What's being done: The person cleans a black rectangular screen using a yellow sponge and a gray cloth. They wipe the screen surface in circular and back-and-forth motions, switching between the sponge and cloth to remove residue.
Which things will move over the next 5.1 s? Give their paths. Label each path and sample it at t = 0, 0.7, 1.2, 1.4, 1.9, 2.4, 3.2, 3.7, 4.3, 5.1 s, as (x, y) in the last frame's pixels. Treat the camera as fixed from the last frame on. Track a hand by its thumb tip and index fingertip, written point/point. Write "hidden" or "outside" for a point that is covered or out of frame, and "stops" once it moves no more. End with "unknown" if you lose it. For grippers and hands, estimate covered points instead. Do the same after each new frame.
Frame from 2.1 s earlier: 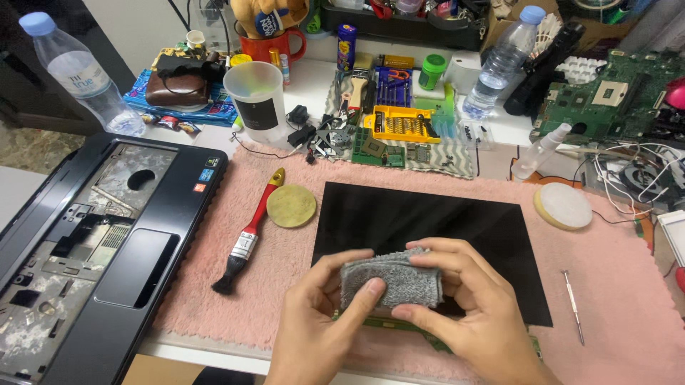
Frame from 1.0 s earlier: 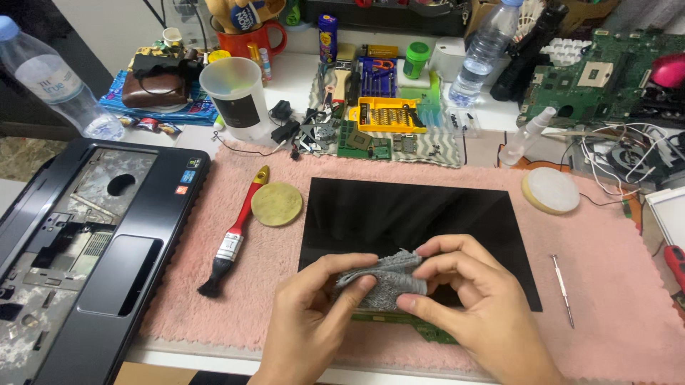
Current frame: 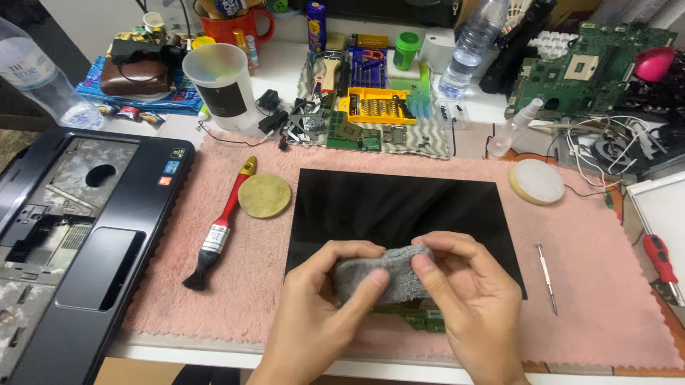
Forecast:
gray cloth: (385, 275) (379, 275) (385, 277) (381, 277) (382, 285) (390, 299) (390, 297) (347, 271) (326, 181) (322, 172)
left hand: (382, 275)/(381, 258) (388, 289)/(378, 269) (389, 289)/(380, 258) (393, 300)/(373, 245) (390, 294)/(386, 276) (377, 311)/(379, 290) (380, 293)/(369, 282) (355, 288)/(348, 268) (287, 241)/(281, 226) (280, 274)/(286, 263)
right hand: (420, 260)/(422, 243) (409, 291)/(405, 280) (407, 281)/(412, 275) (415, 280)/(416, 275) (411, 300)/(417, 232) (410, 309)/(405, 288) (433, 277)/(404, 289) (356, 278)/(364, 281) (332, 187)/(323, 171) (329, 174)/(322, 165)

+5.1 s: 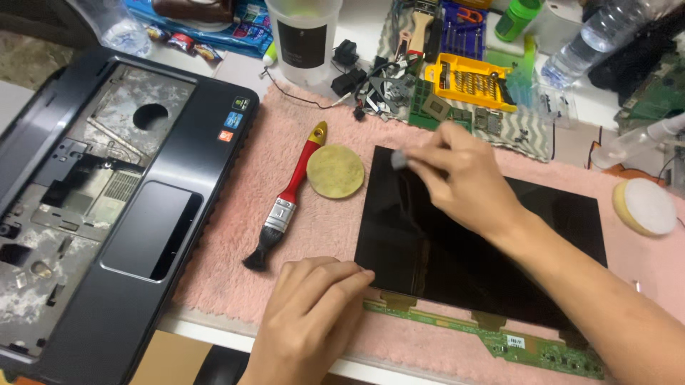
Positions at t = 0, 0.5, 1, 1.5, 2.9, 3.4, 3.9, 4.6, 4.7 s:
gray cloth: (401, 160) (384, 177) (407, 219) (393, 205) (437, 248) (415, 185) (415, 197) (441, 196) (467, 202)
left hand: (361, 289)/(370, 277) (348, 277)/(361, 262) (349, 268)/(351, 252) (348, 265)/(354, 254) (359, 273)/(364, 260) (373, 278)/(372, 270) (366, 280)/(376, 269) (363, 277)/(374, 270) (360, 278)/(360, 263)
right hand: (409, 164)/(403, 152) (393, 184)/(378, 177) (426, 229)/(400, 219) (404, 213)/(387, 201) (469, 244)/(439, 247) (425, 189)/(415, 181) (430, 199)/(414, 193) (450, 200)/(437, 189) (478, 209)/(464, 196)

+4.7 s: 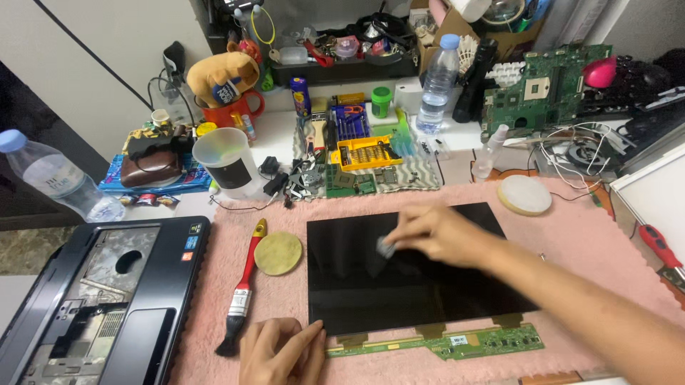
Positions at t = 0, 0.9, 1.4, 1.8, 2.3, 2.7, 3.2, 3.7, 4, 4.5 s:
gray cloth: (386, 247) (409, 245) (380, 267) (394, 283) (429, 321) (432, 288) (421, 231) (438, 213) (465, 235) (470, 208)
left hand: (324, 338)/(320, 326) (323, 330)/(322, 336) (324, 332)/(323, 329) (325, 331)/(321, 327) (324, 327)/(316, 328) (325, 338)/(304, 321) (324, 332)/(308, 322) stops
right hand: (397, 249)/(382, 243) (417, 245)/(406, 241) (382, 269)/(373, 265) (402, 284)/(386, 284) (440, 323)/(423, 313) (444, 289)/(431, 283) (432, 230)/(417, 222) (446, 213)/(437, 203) (477, 237)/(463, 228) (477, 213)/(472, 200)

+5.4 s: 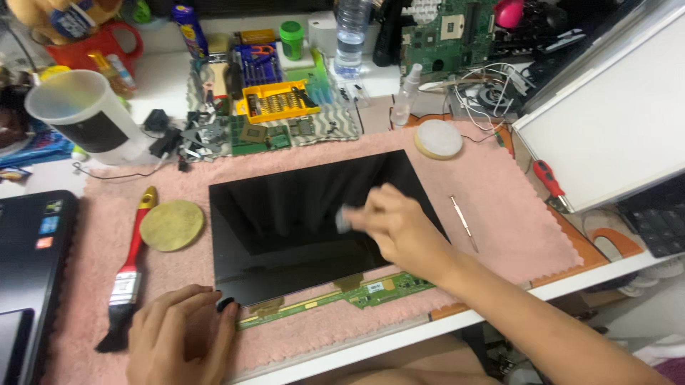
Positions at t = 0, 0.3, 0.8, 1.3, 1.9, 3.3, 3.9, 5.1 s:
gray cloth: (345, 219) (393, 200) (273, 296) (452, 220) (290, 241) (391, 180) (272, 194) (324, 308)
left hand: (231, 295)/(215, 297) (237, 303)/(219, 297) (191, 316)/(183, 285) (211, 312)/(193, 285) (194, 323)/(186, 289) (221, 333)/(210, 292) (220, 327)/(212, 291) (247, 325)/(221, 291)
right hand: (362, 221)/(337, 215) (406, 197)/(390, 194) (285, 273)/(263, 294) (463, 216)/(445, 234) (340, 237)/(291, 266) (397, 173)/(386, 178) (272, 183)/(277, 196) (337, 323)/(323, 314)

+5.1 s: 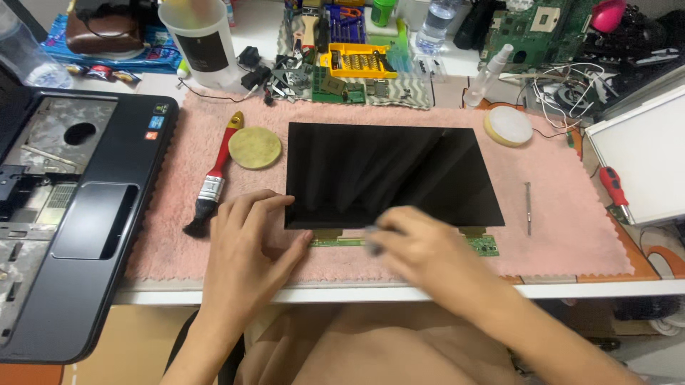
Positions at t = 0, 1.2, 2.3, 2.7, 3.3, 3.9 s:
gray cloth: (374, 240) (431, 251) (469, 241) (497, 254) (554, 179) (541, 171)
right hand: (383, 255)/(371, 245) (428, 259)/(429, 255) (474, 248)/(469, 235) (497, 263)/(500, 251) (555, 180)/(541, 165) (549, 170)/(561, 150)

